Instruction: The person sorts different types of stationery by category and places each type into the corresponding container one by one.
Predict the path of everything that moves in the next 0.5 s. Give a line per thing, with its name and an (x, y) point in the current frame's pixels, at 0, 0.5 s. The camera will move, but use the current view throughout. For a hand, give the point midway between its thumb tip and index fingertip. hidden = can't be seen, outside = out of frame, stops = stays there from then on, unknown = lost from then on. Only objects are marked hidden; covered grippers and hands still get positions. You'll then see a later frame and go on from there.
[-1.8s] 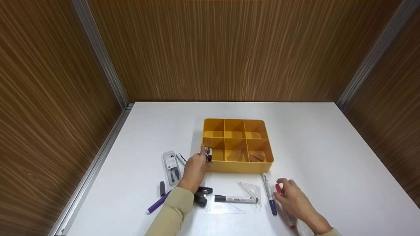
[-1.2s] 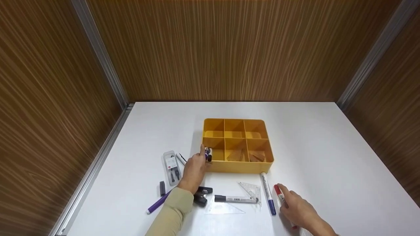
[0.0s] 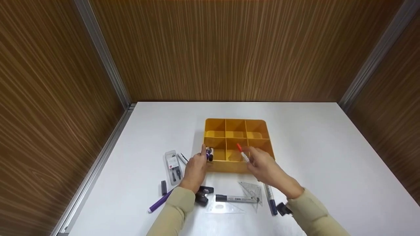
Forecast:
white marker with red cap: (246, 159) (224, 159)
right hand: (248, 155) (222, 153)

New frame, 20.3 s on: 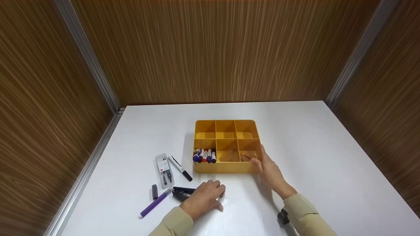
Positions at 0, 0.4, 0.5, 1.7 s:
clear plastic triangle ruler: (220, 203) (218, 210) (217, 210) (224, 168)
left hand: (226, 201) (231, 193) (230, 193) (226, 150)

